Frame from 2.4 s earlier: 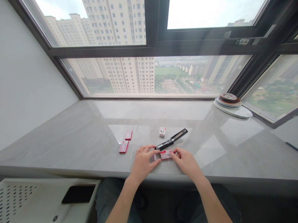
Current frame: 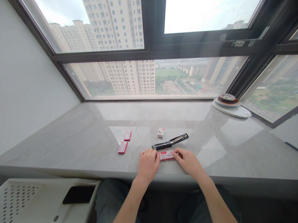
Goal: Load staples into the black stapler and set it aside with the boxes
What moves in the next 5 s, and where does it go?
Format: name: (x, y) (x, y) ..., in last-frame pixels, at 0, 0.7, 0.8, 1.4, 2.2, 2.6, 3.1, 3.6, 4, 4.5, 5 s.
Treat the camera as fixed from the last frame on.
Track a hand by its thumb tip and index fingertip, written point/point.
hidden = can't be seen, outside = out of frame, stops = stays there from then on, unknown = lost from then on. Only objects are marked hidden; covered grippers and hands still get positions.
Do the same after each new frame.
black stapler: (169, 143) (169, 143) (169, 143) (165, 143) (166, 142) (167, 142) (171, 141) (148, 142) (127, 142) stops
red and white staple box: (167, 155) (166, 155) (166, 155) (166, 156) (140, 149) (132, 144) hidden hidden hidden (121, 147) (121, 147)
red and white staple box: (127, 136) (127, 136) (127, 136) (127, 136) (127, 136) (127, 136) (153, 132) (138, 137) (133, 137) (126, 137) (120, 136)
small white patterned box: (161, 133) (161, 133) (161, 133) (161, 133) (161, 133) (161, 133) (161, 132) (143, 139) (123, 136) stops
left hand: (158, 154)/(158, 158) (159, 153)/(159, 157) (160, 153)/(160, 158) (162, 153)/(161, 148) (143, 148)/(141, 149) (134, 143)/(132, 134) (162, 138)/(160, 129) (144, 146)/(146, 139) (123, 141)/(127, 136) (118, 142)/(123, 136) (160, 154)/(160, 142)
right hand: (173, 153)/(175, 158) (173, 154)/(174, 158) (172, 154)/(174, 158) (170, 139)/(172, 136) (168, 143)/(170, 141) (169, 143)/(169, 140) (169, 137)/(169, 140) unknown

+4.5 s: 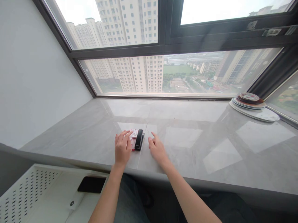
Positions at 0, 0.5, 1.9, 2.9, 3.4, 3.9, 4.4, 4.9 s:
black stapler: (139, 140) (139, 140) (139, 140) (139, 140) (139, 140) (166, 142) (175, 141) (180, 140)
red and white staple box: (138, 134) (132, 133) stops
left hand: (131, 139)/(135, 133) (173, 155)/(173, 143) unknown
right hand: (151, 139)/(152, 133) (186, 157)/(186, 145) (184, 157)/(185, 144) (184, 157)/(185, 145) (140, 142)/(148, 130) (167, 143)/(160, 136) (188, 132)/(184, 128) (208, 152)/(199, 146)

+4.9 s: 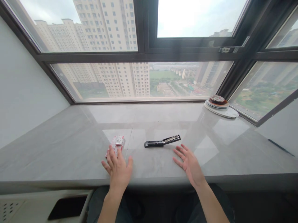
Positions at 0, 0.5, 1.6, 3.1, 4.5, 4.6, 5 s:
black stapler: (162, 142) (162, 142) (162, 142) (166, 148) (156, 149) (161, 148) (175, 149)
red and white staple box: (115, 152) (156, 154) (157, 155) (163, 160) (163, 160) (163, 160) (156, 160)
left hand: (131, 156)/(124, 147) (150, 159)/(152, 150) (156, 160)/(158, 148) (154, 155)/(153, 150) (152, 155)/(152, 148) (148, 156)/(154, 148) (158, 166)/(166, 154)
right hand: (185, 150)/(179, 145) (163, 153)/(164, 159) (162, 154)/(162, 155) (157, 150)/(155, 151) (161, 150)/(160, 148) (165, 148)/(163, 146) (175, 147)/(174, 146)

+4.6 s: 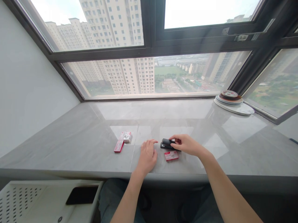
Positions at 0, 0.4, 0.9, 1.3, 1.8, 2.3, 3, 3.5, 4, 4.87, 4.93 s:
black stapler: (169, 144) (184, 146) (175, 150) (170, 150) stops
red and white staple box: (171, 156) (164, 156) (162, 156) (164, 155) (164, 155) hidden hidden hidden hidden hidden hidden
red and white staple box: (119, 146) (119, 146) (119, 146) (119, 146) (142, 156) (166, 155) (164, 154) hidden hidden hidden hidden
red and white staple box: (122, 136) (122, 136) (122, 136) (122, 136) (122, 136) (122, 136) (123, 149) (166, 153) stops
small white patterned box: (127, 136) (127, 136) (127, 136) (127, 136) (127, 136) (127, 136) (127, 136) (127, 136) (129, 134) (163, 140) (164, 140)
left hand: (156, 152)/(161, 144) (166, 163)/(174, 151) (167, 166)/(164, 150) (146, 146)/(144, 141) (145, 161)/(143, 149) (170, 165)/(170, 149) (126, 153)/(126, 144) (168, 162)/(169, 147) (142, 140)/(138, 132) (163, 141)/(160, 137) (163, 141)/(160, 136)
right hand: (173, 145)/(171, 143) (184, 144)/(182, 143) (175, 148)/(174, 147) (171, 148)/(171, 146) (170, 148)/(171, 146) (171, 148)/(172, 146) (171, 147)/(175, 141) (171, 147)/(171, 146) (172, 163)/(177, 147) (167, 163)/(167, 151) (168, 163)/(167, 151)

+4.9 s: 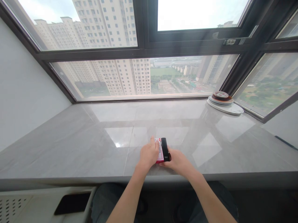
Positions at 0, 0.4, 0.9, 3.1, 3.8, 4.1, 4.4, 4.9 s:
black stapler: (165, 149) (201, 139) hidden (213, 138) (213, 138) (213, 138) (213, 138) (176, 140)
red and white staple box: (160, 154) (198, 144) (210, 142) (207, 142) (207, 142) (207, 142) (208, 142) (169, 144)
small white patterned box: (158, 141) (192, 132) (203, 132) (201, 132) (201, 132) (201, 132) (201, 132) (168, 133)
left hand: (158, 142)/(154, 137) (194, 135)/(189, 130) (202, 132)/(195, 128) (181, 178)/(182, 163) unknown
right hand: (162, 165)/(161, 153) (199, 152)/(197, 147) unknown

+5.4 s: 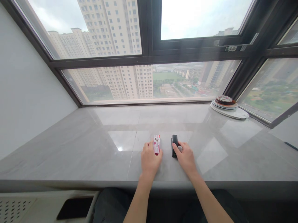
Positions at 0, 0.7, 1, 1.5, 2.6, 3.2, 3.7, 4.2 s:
red and white staple box: (156, 153) (155, 151) (155, 151) (160, 155) (167, 163) (168, 163) (161, 164) (157, 164)
red and white staple box: (156, 147) (123, 146) (126, 150) (123, 153) stops
left hand: (160, 150)/(155, 141) (128, 144)/(125, 142) (133, 150)/(131, 145) (161, 158)/(159, 152) (162, 169)/(162, 161) (158, 170)/(158, 162) (159, 170)/(159, 157) (155, 169)/(157, 162)
right hand: (175, 144)/(176, 142) (177, 146)/(178, 144) (175, 146)/(176, 145) (176, 149)/(174, 142) (178, 156)/(179, 165) (174, 160)/(177, 164) (158, 151)/(158, 150) (159, 163)/(159, 165)

